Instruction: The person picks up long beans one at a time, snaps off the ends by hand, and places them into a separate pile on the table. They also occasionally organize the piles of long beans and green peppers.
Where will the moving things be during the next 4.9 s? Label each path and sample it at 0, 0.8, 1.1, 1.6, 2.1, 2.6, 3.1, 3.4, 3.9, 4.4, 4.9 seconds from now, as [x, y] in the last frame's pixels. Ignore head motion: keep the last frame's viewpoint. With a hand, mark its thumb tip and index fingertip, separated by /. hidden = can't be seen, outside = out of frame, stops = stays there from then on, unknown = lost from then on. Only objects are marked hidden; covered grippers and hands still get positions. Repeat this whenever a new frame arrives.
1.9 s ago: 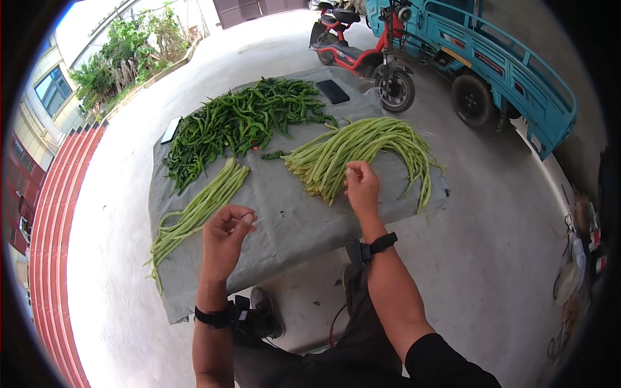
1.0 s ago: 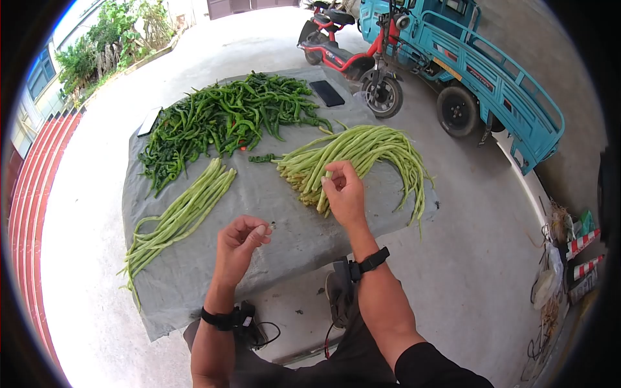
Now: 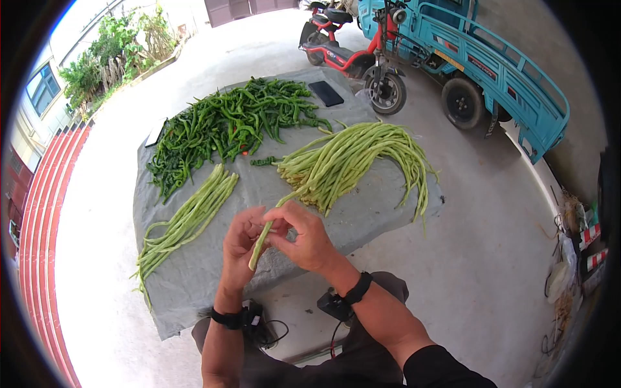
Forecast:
long green bean: [286, 199] [296, 226] [274, 228] [262, 244] [275, 236] [284, 246] [285, 257] [281, 257] [287, 256] [290, 269] [358, 248]
left hand: [273, 239]/[264, 209] [234, 266]/[234, 251] [134, 284]/[146, 265] [104, 303]/[112, 283] [115, 308]/[119, 290] [116, 315]/[126, 293] [116, 317]/[129, 297] [117, 317]/[132, 294] [136, 305]/[140, 282] [147, 296]/[151, 274] [241, 293]/[233, 279]
right hand: [269, 236]/[269, 220] [304, 221]/[306, 208] [344, 195]/[346, 185] [369, 183]/[372, 173] [388, 175]/[395, 158] [396, 169]/[395, 162] [386, 173]/[389, 166] [384, 174]/[390, 164] [387, 172]/[400, 160] [359, 183]/[368, 175] [277, 275]/[259, 247]

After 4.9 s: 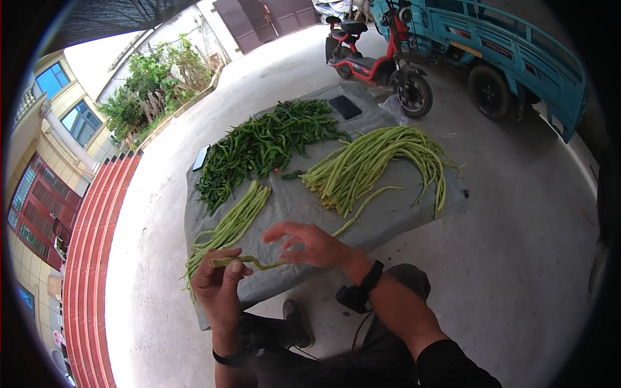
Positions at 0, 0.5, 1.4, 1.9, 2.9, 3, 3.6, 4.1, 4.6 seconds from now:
long green bean: [335, 234] [332, 236] [280, 253] [291, 229] [284, 218] [284, 218] [278, 227] [281, 254] [284, 250]
left hand: [239, 260]/[237, 252] [278, 253]/[264, 256] [283, 261]/[281, 259] [234, 264]/[229, 258] [178, 261]/[178, 254] [179, 260]/[178, 253] [178, 264]/[174, 261] [231, 276]/[225, 260] [281, 262]/[278, 250]
right hand: [279, 258]/[267, 237] [271, 274]/[262, 258] [344, 191]/[338, 193] [401, 168]/[392, 167] [389, 168]/[383, 166] [389, 168]/[381, 166] [368, 176]/[361, 171] [350, 190]/[343, 183] [359, 185]/[353, 181]

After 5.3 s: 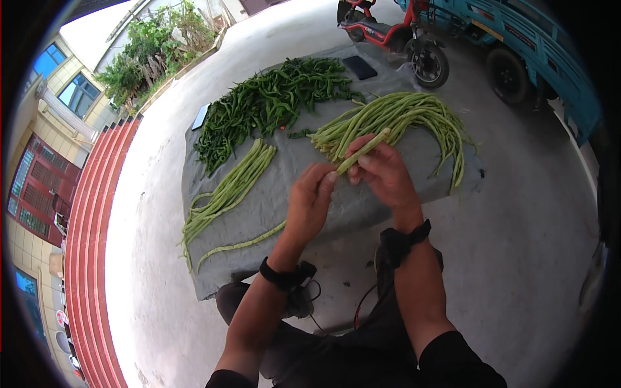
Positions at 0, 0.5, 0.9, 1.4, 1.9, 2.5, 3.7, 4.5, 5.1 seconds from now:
long green bean: [299, 210] [303, 208] [304, 206] [305, 206] [305, 207] [301, 198] [292, 187] [258, 194] [249, 223]
left hand: [333, 176]/[335, 177] [341, 172]/[339, 175] [345, 173]/[342, 173] [347, 177]/[344, 177] [345, 176]/[343, 178] [305, 202]/[303, 198] [212, 229]/[211, 225] [186, 235]/[183, 230] [181, 251]/[178, 248]
right hand: [364, 156]/[355, 149] [353, 161]/[344, 157] [356, 158]/[349, 154] [361, 154]/[357, 151] [355, 155]/[350, 156] [388, 136]/[383, 140] [423, 130]/[415, 132] [409, 129]/[404, 123] [343, 153]/[344, 150]

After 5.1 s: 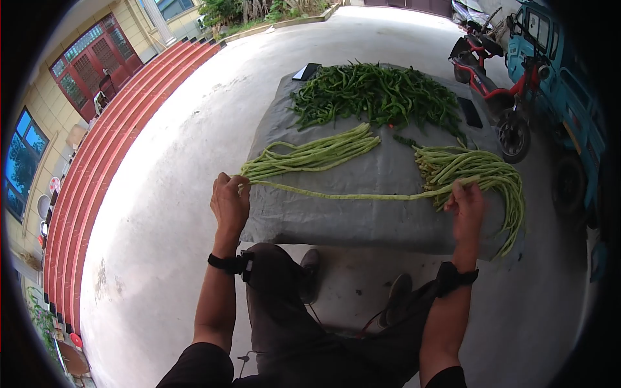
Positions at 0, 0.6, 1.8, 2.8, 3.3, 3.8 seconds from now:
long green bean: [344, 197] [297, 170] [318, 153] hidden hidden hidden
left hand: [246, 186]/[244, 182] [214, 187]/[200, 174] [249, 157]/[249, 152] [404, 195]/[406, 192] [394, 192]/[396, 190] [395, 191]/[397, 189]
right hand: [458, 183]/[457, 181] [389, 138]/[390, 145] [401, 152]/[400, 154] [458, 167]/[462, 157] [445, 168]/[453, 164] [459, 174]/[465, 170]

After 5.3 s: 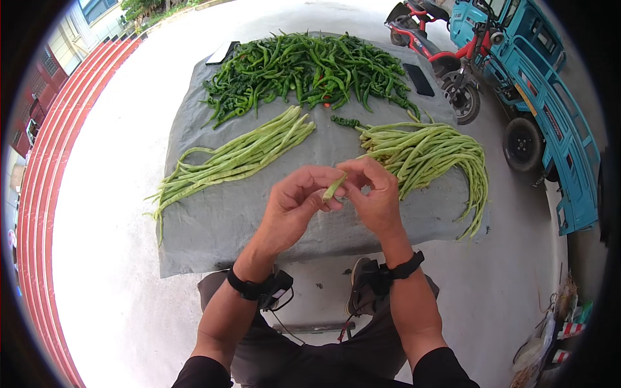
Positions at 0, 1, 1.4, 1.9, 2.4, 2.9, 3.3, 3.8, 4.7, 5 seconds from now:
long green bean: [374, 155] [344, 183] [341, 184] [350, 176] [333, 182] [313, 152] [293, 152] [297, 158] [306, 151] [309, 150]
left hand: [332, 195]/[339, 177] [320, 185]/[309, 186] [317, 184]/[312, 176] [333, 197]/[334, 173] [286, 161]/[285, 151] [167, 146]/[172, 140] [154, 153]/[162, 157] [150, 154]/[159, 162] [173, 149]/[188, 142] [189, 146]/[198, 136]
right hand: [340, 184]/[340, 169] [318, 201]/[320, 190] [318, 198]/[323, 192] [332, 188]/[330, 179] [333, 194]/[335, 177] [387, 163]/[393, 151] [418, 161]/[422, 153] [435, 158]/[435, 153] [461, 159]/[457, 151] [464, 158]/[461, 150]

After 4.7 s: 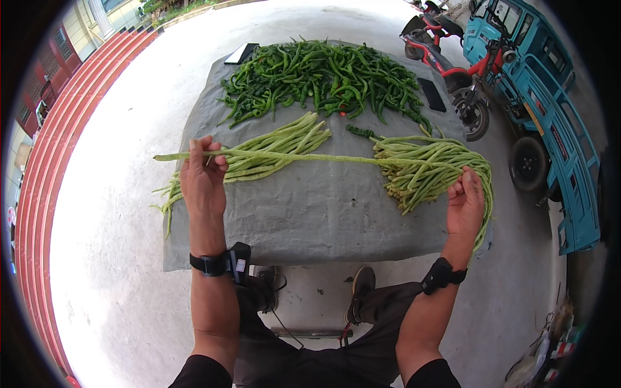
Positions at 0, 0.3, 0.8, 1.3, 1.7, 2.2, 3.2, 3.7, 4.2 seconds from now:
long green bean: [325, 157] [328, 156] [328, 168] [328, 170] [330, 176] [300, 205] [276, 216] [285, 227] [280, 191]
left hand: [192, 143]/[207, 138] [209, 141]/[218, 133] [203, 138]/[211, 152] [203, 138]/[210, 149] [191, 145]/[197, 131] [168, 153]/[170, 124] [359, 223]/[356, 209] [362, 228]/[357, 215] [313, 197]/[303, 188]
right hand: [470, 174]/[466, 166] [472, 174]/[470, 166] [482, 174]/[475, 186] [480, 174]/[473, 183] [483, 178]/[478, 173] [437, 192]/[434, 185] [381, 210]/[377, 187] [437, 194]/[427, 180] [491, 185]/[485, 174]

